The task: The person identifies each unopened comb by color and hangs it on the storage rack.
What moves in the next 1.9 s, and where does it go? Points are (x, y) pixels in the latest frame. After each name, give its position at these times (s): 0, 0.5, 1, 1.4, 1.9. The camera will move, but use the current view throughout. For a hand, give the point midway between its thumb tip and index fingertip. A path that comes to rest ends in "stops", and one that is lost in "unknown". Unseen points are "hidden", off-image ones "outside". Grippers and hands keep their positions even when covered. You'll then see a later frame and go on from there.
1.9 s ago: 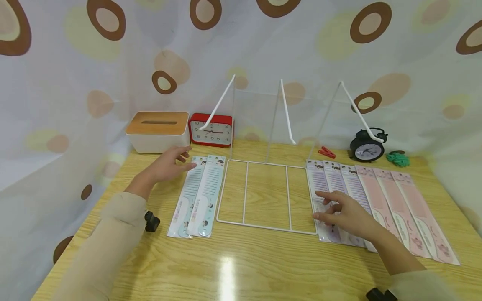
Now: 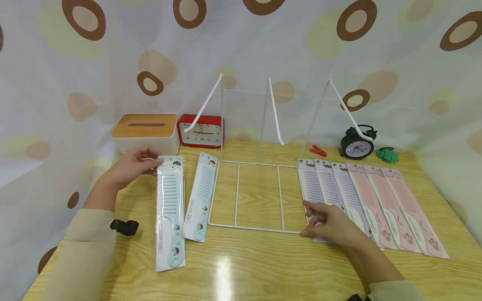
packaged light blue comb: (170, 212) (167, 201) (189, 183) (205, 159) (223, 130)
left hand: (172, 160) (165, 152) (181, 129) (198, 111) (215, 88)

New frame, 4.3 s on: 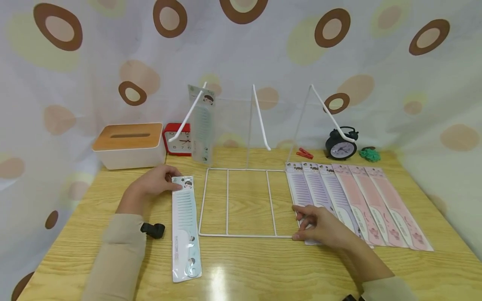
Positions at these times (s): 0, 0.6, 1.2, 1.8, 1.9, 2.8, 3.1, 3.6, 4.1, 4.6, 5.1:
packaged light blue comb: (185, 227) (172, 198) (174, 190) (182, 177) (187, 170) (201, 147) (203, 147) (202, 146) (203, 151) (192, 146) (192, 146)
left hand: (191, 181) (174, 163) (174, 143) (183, 136) (184, 136) (192, 136) (193, 136) (192, 138) (195, 146) (197, 161) (208, 215)
right hand: (296, 218) (296, 218) (295, 218) (296, 218) (295, 218) (296, 218) (296, 218) (296, 218) (299, 211) (299, 174) (296, 174)

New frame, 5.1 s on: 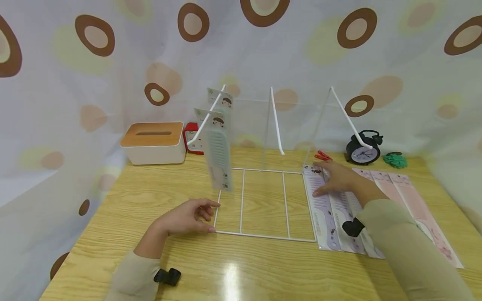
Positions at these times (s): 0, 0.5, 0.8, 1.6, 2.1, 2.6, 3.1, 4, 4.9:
packaged purple comb: (320, 207) (321, 205) (323, 203) (316, 212) (278, 198) (261, 158) (265, 143) stops
right hand: (314, 177) (317, 166) (324, 157) (336, 164) (295, 149) (288, 124) (288, 108) (315, 144) (331, 174)

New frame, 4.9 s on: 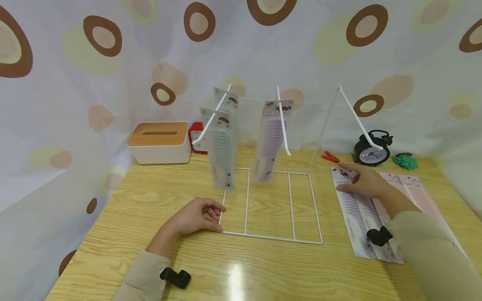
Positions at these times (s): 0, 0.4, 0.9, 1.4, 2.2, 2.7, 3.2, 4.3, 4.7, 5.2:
packaged purple comb: (352, 212) (352, 211) (341, 207) (335, 201) (290, 203) (284, 194) (266, 162) (272, 154) stops
right hand: (338, 175) (336, 173) (344, 155) (359, 153) (306, 157) (296, 149) (292, 140) (312, 151) (333, 164) (349, 177)

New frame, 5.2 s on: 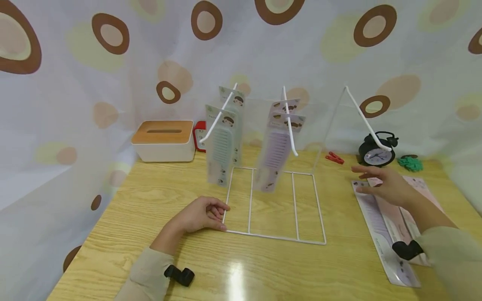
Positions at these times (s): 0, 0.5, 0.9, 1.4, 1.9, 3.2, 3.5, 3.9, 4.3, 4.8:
packaged purple comb: (379, 227) (378, 227) (376, 227) (366, 223) (335, 214) (281, 175) stops
right hand: (353, 178) (355, 185) (351, 172) (359, 165) (347, 169) (305, 144) (309, 146) (326, 157) (354, 163) (371, 171)

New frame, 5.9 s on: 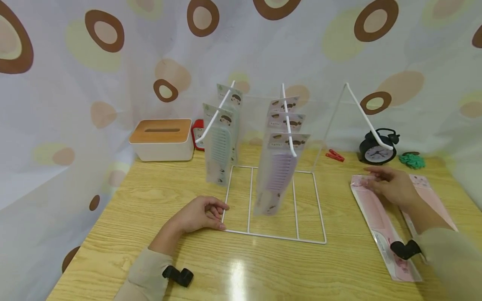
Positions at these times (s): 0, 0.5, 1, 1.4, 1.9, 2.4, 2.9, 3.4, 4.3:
packaged pink comb: (379, 223) (375, 220) (373, 187) (368, 193) (334, 144) (336, 139) stops
right hand: (363, 173) (379, 159) (406, 149) (393, 139) (374, 109) (369, 101) (374, 118) (382, 152) (391, 179)

